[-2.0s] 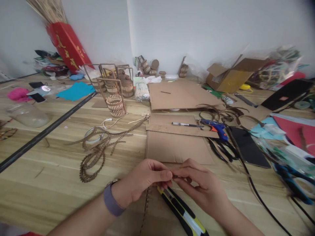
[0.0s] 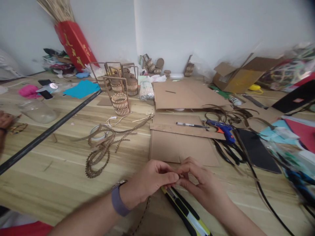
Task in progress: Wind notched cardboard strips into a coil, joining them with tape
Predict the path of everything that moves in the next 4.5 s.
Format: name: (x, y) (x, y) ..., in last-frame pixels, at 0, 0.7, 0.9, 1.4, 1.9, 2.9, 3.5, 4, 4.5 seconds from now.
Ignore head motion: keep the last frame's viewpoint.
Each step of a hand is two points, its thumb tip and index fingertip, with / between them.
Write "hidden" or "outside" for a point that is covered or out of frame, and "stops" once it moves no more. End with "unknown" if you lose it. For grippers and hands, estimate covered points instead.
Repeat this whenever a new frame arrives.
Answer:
notched brown cardboard strip: (148, 202) (153, 193) (154, 195) (152, 197) (159, 190) (161, 188) (163, 190) (162, 185) (165, 188)
left hand: (184, 177)/(178, 182) (183, 173)/(178, 181) (185, 176)/(179, 184) (183, 176)/(176, 180) (184, 173)/(177, 182) (182, 170)/(179, 180) (185, 177)/(181, 181) (183, 172)/(179, 178) (185, 176)/(177, 179)
right hand: (177, 175)/(174, 177) (178, 173)/(175, 177) (176, 175)/(180, 184) (175, 177)/(167, 171) (178, 172)/(175, 177) (181, 172)/(172, 170) (178, 176)/(177, 180) (182, 173)/(173, 171) (178, 175)/(178, 180)

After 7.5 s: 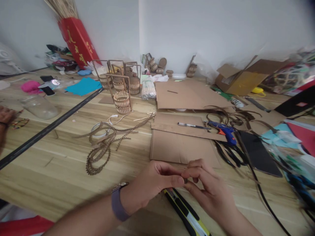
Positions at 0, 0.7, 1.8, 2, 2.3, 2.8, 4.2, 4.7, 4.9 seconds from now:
notched brown cardboard strip: (186, 180) (179, 171) (180, 180) (180, 182) (182, 184) (183, 185) (181, 181) (183, 184) (183, 184)
left hand: (188, 182)/(189, 180) (180, 171)/(180, 172) (179, 180)/(174, 182) (185, 184)/(175, 181) (188, 186)/(183, 187) (190, 191)/(180, 187) (185, 184)/(181, 185) (190, 189)/(182, 186) (191, 189)/(184, 187)
right hand: (183, 175)/(182, 179) (180, 173)/(176, 169) (180, 179)/(176, 181) (181, 182)/(178, 184) (181, 182)/(178, 182) (181, 184)/(178, 183) (183, 181)/(175, 177) (184, 184)/(179, 181) (183, 182)/(178, 180)

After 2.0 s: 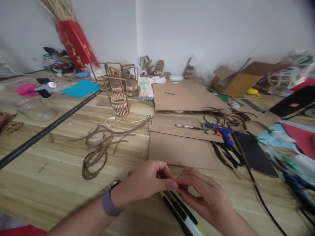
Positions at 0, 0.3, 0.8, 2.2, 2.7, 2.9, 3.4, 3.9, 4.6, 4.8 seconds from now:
notched brown cardboard strip: (178, 186) (180, 187) (180, 188) (179, 184) (181, 188) (181, 188) (179, 183) (180, 189) stops
left hand: (182, 188)/(173, 184) (185, 189)/(181, 190) (187, 194)/(178, 191) (182, 187)/(179, 188) (187, 192)/(180, 189) (188, 193)/(182, 190) (183, 188)/(175, 188) (187, 192)/(180, 192) (189, 197)/(185, 197) (188, 195)/(181, 193)
right hand: (179, 185)/(175, 188) (178, 185)/(175, 185) (178, 187)/(175, 187) (180, 184)/(173, 180) (182, 187)/(176, 184) (180, 186)/(176, 183) (179, 184)/(172, 182) (177, 187)/(174, 187) (179, 194)/(177, 190) (178, 190)/(177, 188)

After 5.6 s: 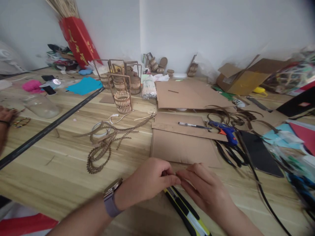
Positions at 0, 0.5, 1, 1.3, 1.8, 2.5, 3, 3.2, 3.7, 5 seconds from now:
notched brown cardboard strip: (179, 178) (180, 183) (181, 183) (179, 179) (179, 181) (181, 180) (183, 186) (184, 185) (183, 183) (181, 185)
left hand: (180, 180)/(171, 184) (187, 188)/(176, 185) (189, 187)/(179, 190) (183, 181)/(176, 183) (183, 182)/(171, 184) (185, 183)/(177, 185) (189, 188)/(187, 195) (188, 187)/(184, 190) (187, 186)/(182, 186) (184, 188)/(184, 186)
right hand: (181, 177)/(176, 176) (179, 182)/(176, 184) (179, 182)/(176, 182) (179, 179)/(172, 176) (182, 179)/(177, 179) (180, 179)/(174, 176) (180, 187)/(180, 186) (180, 184)/(179, 183) (180, 181)/(177, 180) (179, 181)/(176, 182)

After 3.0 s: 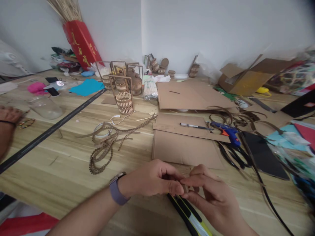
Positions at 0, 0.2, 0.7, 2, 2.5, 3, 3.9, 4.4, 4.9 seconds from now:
notched brown cardboard strip: (185, 188) (186, 187) (185, 185) (183, 186) (179, 180) (185, 190) (185, 193) (181, 184) (185, 193)
left hand: (191, 190)/(189, 196) (190, 189)/(186, 192) (189, 187)/(184, 187) (186, 189)/(186, 188) (181, 181)/(176, 183) (191, 193)/(189, 196) (193, 199)/(186, 199) (193, 189)/(179, 187) (193, 202)/(185, 199)
right hand: (182, 189)/(181, 188) (182, 186)/(181, 185) (181, 183)/(179, 182) (181, 183)/(178, 184) (179, 180)/(174, 177) (180, 189)/(180, 189) (179, 191)/(179, 191) (181, 182)/(176, 183) (179, 193)/(179, 191)

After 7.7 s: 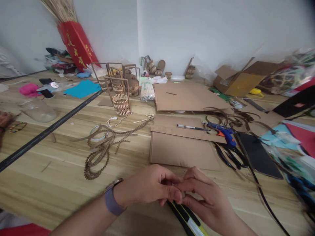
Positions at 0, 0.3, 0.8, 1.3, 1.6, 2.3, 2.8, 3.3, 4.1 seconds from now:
notched brown cardboard strip: (182, 193) (180, 190) (180, 189) (181, 189) (180, 190) (183, 205) (177, 173) (182, 182) (170, 173)
left hand: (190, 198)/(185, 199) (189, 193)/(180, 198) (186, 195)/(187, 193) (184, 191)/(179, 195) (185, 196)/(182, 195) (185, 219)/(184, 207) (184, 177)/(177, 170) (187, 183)/(177, 178) (177, 177)/(173, 177)
right hand: (176, 195)/(175, 195) (176, 192)/(173, 190) (177, 191)/(177, 189) (178, 190)/(174, 185) (179, 190)/(175, 189) (178, 211)/(175, 208) (176, 183)/(178, 174) (183, 182)/(177, 179) (185, 190)/(182, 186)

